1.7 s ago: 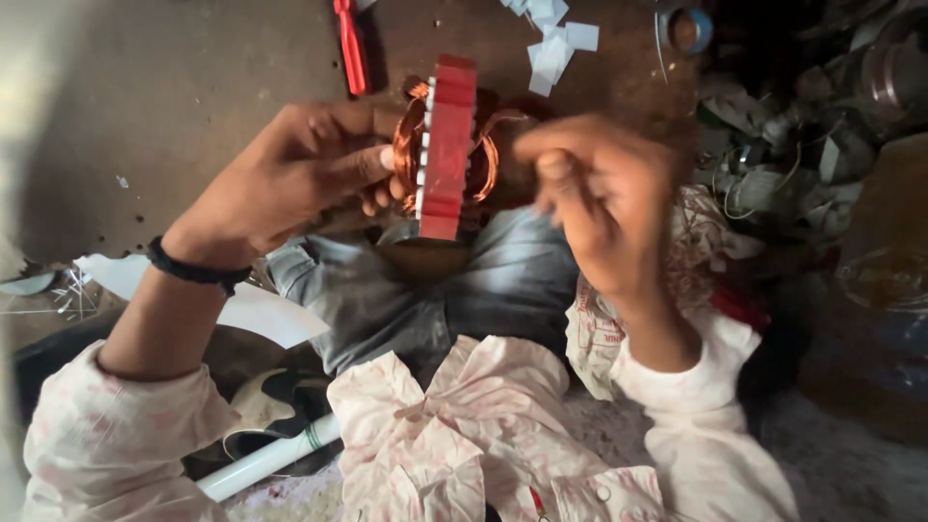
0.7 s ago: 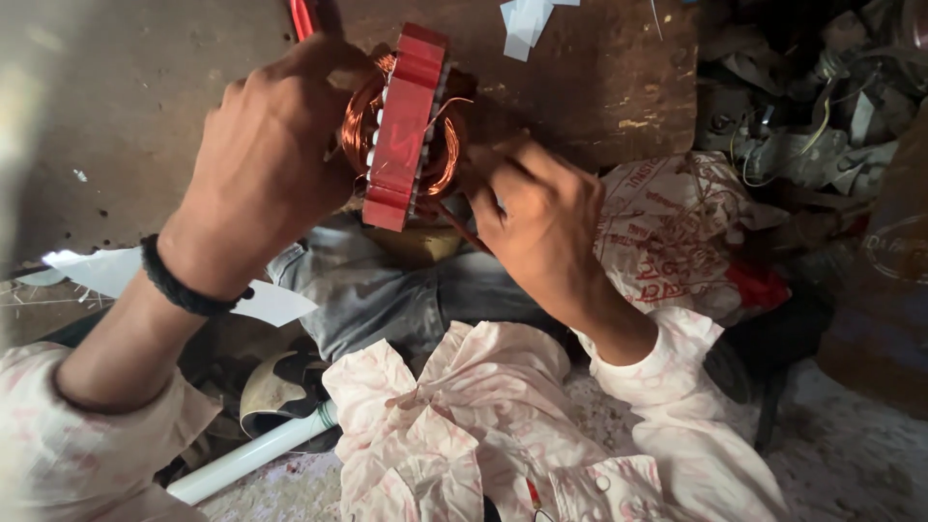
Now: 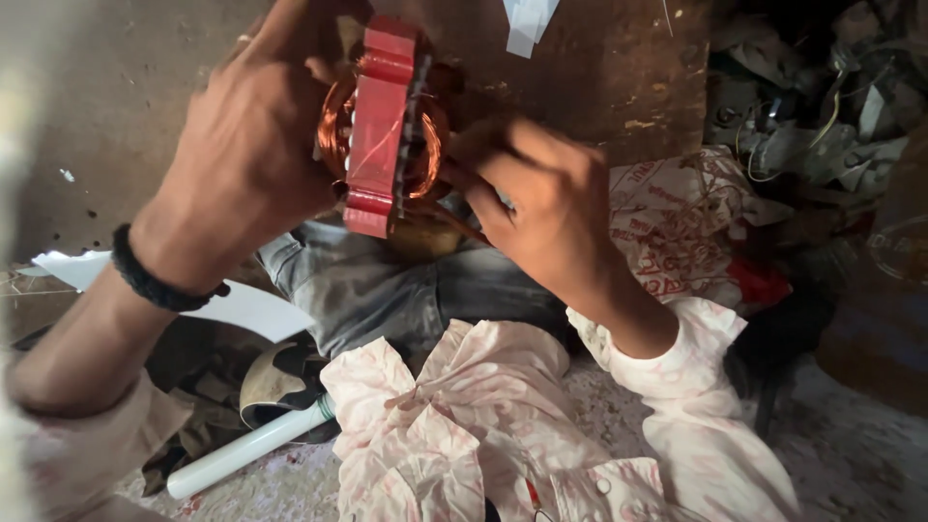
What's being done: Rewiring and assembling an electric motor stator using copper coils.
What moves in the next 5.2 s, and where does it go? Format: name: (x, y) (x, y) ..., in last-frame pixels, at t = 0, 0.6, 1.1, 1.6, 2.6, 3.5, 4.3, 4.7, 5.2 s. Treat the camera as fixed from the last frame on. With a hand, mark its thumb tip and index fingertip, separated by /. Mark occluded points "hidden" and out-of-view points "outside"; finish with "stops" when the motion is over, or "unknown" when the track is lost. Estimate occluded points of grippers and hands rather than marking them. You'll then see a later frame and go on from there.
red motor stator with copper coils: (381, 128) (402, 140) (404, 138) (420, 145) (437, 144) (434, 143) (427, 165) (422, 139) (424, 142)
left hand: (381, 142)/(370, 89) (388, 161)/(384, 112) (371, 146)/(385, 108) (378, 164)/(375, 128) (369, 138)/(351, 130) (384, 154)/(364, 134) (390, 112)/(377, 84) (392, 124)/(386, 86) (385, 138)/(388, 101)
right hand: (464, 172)/(461, 153) (472, 181)/(463, 154) (467, 167)/(459, 139) (465, 210)/(483, 177) (504, 191)/(534, 152) (482, 165)/(485, 144) (417, 249)/(435, 210) (562, 32)/(550, 78) (498, 169)/(485, 158)

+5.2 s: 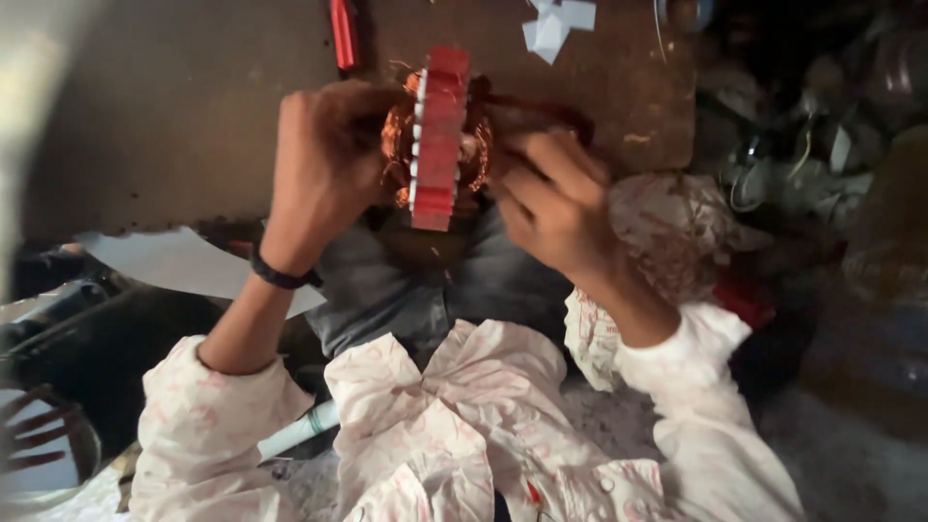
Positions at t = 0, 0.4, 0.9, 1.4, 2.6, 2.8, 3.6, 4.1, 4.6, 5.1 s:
left hand: (402, 135)/(406, 101) (399, 137)/(416, 94) (396, 133)/(404, 102) (394, 167)/(398, 148) (380, 153)/(393, 122) (390, 147)/(396, 118) (384, 173)/(378, 140) (379, 154)/(388, 138) (381, 146)/(386, 134) (399, 165)/(388, 141)
right hand: (506, 168)/(495, 157) (506, 179)/(499, 154) (565, 139)/(560, 102) (478, 186)/(470, 163) (491, 152)/(480, 134) (483, 149)/(479, 118) (474, 164)/(478, 135) (475, 163)/(480, 139) (464, 156)/(473, 137) (524, 164)/(544, 153)

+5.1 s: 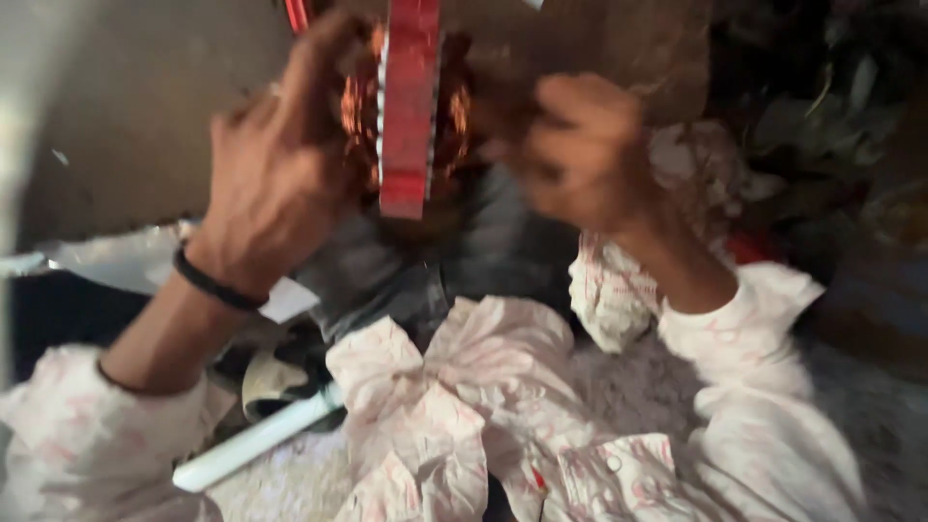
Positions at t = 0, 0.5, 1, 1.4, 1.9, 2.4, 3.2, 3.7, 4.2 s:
red motor stator with copper coils: (409, 104) (407, 118) (419, 104) (432, 108) (438, 105) (433, 113) (427, 91) (448, 41) (450, 34)
small white insulation paper piece: hidden (553, 129) (560, 147) (457, 135) hidden hidden hidden hidden hidden
left hand: (373, 152)/(357, 126) (412, 210)/(387, 115) (402, 192)/(392, 116) (412, 196)/(402, 118) (411, 193)/(404, 116) (408, 189)/(392, 125) (434, 147)/(357, 47) (446, 54)/outside (523, 41)/outside
right hand: (514, 141)/(535, 128) (576, 137)/(553, 125) (588, 140)/(568, 123) (487, 151)/(492, 149) (466, 139)/(478, 137) (481, 138)/(485, 135) (470, 142)/(476, 134) (462, 149)/(460, 118) (454, 221)/(441, 136)

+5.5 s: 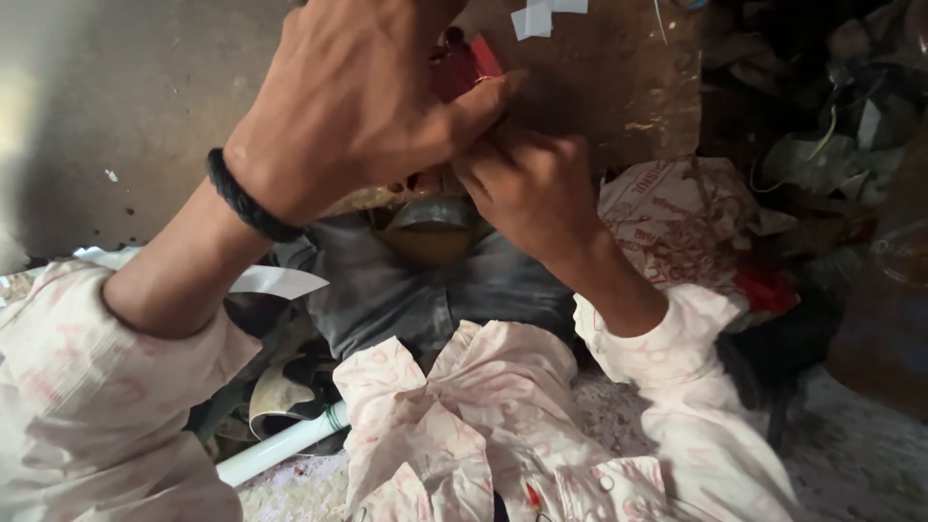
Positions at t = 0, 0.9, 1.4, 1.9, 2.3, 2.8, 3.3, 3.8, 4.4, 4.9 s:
red motor stator with copper coils: (450, 80) (420, 97) (419, 94) (424, 119) (433, 122) (426, 116) (425, 109) (420, 100) (425, 114) (416, 106)
left hand: (492, 85)/(460, 39) (323, 174)/(224, 81) (442, 201)/outside (414, 202)/(388, 132) (418, 203)/(402, 121) (367, 148)/(375, 94) (389, 125)/(397, 91) (383, 127)/(397, 85) (385, 129)/(386, 101) (367, 117)/(378, 78)
right hand: (460, 147)/(471, 156) (526, 167)/(550, 112) (457, 260)/(472, 198) (489, 140)/(483, 139) (496, 155)/(494, 161) (488, 119)/(484, 93) (487, 120)/(475, 114) (467, 127)/(461, 93) (467, 136)/(467, 121) (467, 143)/(464, 119)

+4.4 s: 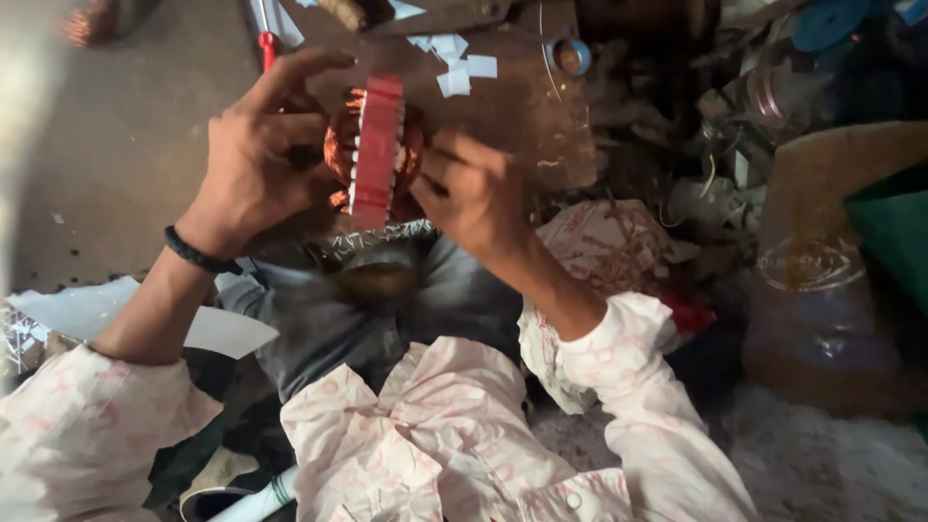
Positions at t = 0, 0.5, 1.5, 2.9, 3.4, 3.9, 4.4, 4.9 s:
red motor stator with copper coils: (376, 152) (367, 146) (381, 156) (392, 154) (378, 138) (387, 151) (392, 150) (395, 147)
left hand: (340, 166)/(340, 142) (323, 156)/(332, 123) (341, 179)/(357, 143) (353, 173)/(367, 141) (376, 220)/(362, 145) (370, 226)/(372, 145) (374, 224)/(365, 157) (370, 226)/(365, 167)
right hand: (413, 171)/(412, 157) (413, 177)/(410, 156) (427, 180)/(429, 175) (436, 181)/(433, 168) (508, 358)/(488, 333) (472, 223)/(475, 205) (427, 186)/(432, 177) (435, 177)/(440, 172)

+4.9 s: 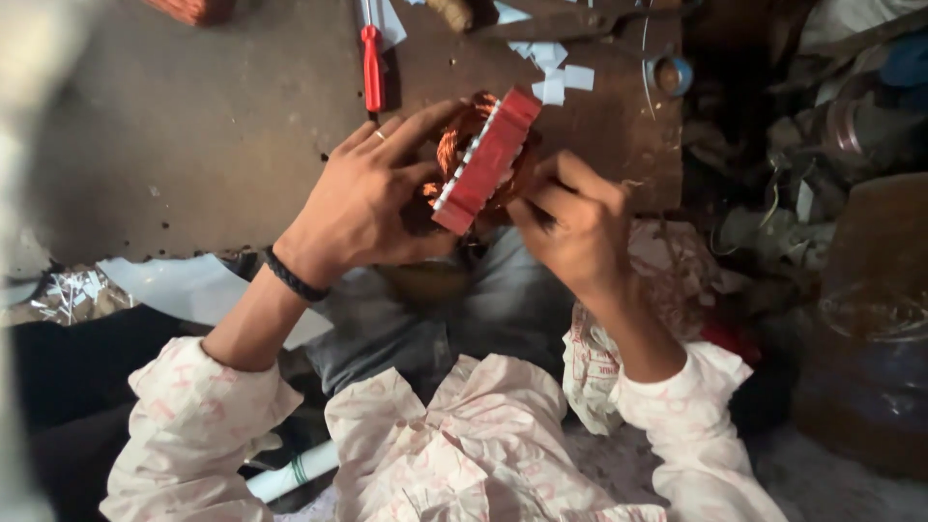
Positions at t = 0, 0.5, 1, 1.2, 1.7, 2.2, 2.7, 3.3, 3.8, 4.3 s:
red motor stator with copper coils: (486, 161) (485, 164) (481, 156) (484, 156) (481, 145) (484, 134) (480, 140) (445, 112) (465, 147) (462, 178)
left hand: (444, 235)/(450, 177) (501, 248)/(447, 114) (485, 185)/(478, 114) (488, 185)/(481, 115) (486, 173)/(482, 110) (494, 142)/(494, 97) (518, 137)/(511, 104) (470, 51)/(468, 43) (508, 145)/(512, 108) (480, 210)/(471, 161)
right hand: (517, 194)/(524, 191) (511, 206)/(518, 205) (501, 200)/(508, 197) (502, 201)/(504, 190) (504, 193)/(506, 182) (505, 218)/(494, 199) (455, 223)/(444, 202) (460, 185)/(445, 175) (497, 202)/(454, 193) (544, 198)/(535, 168)

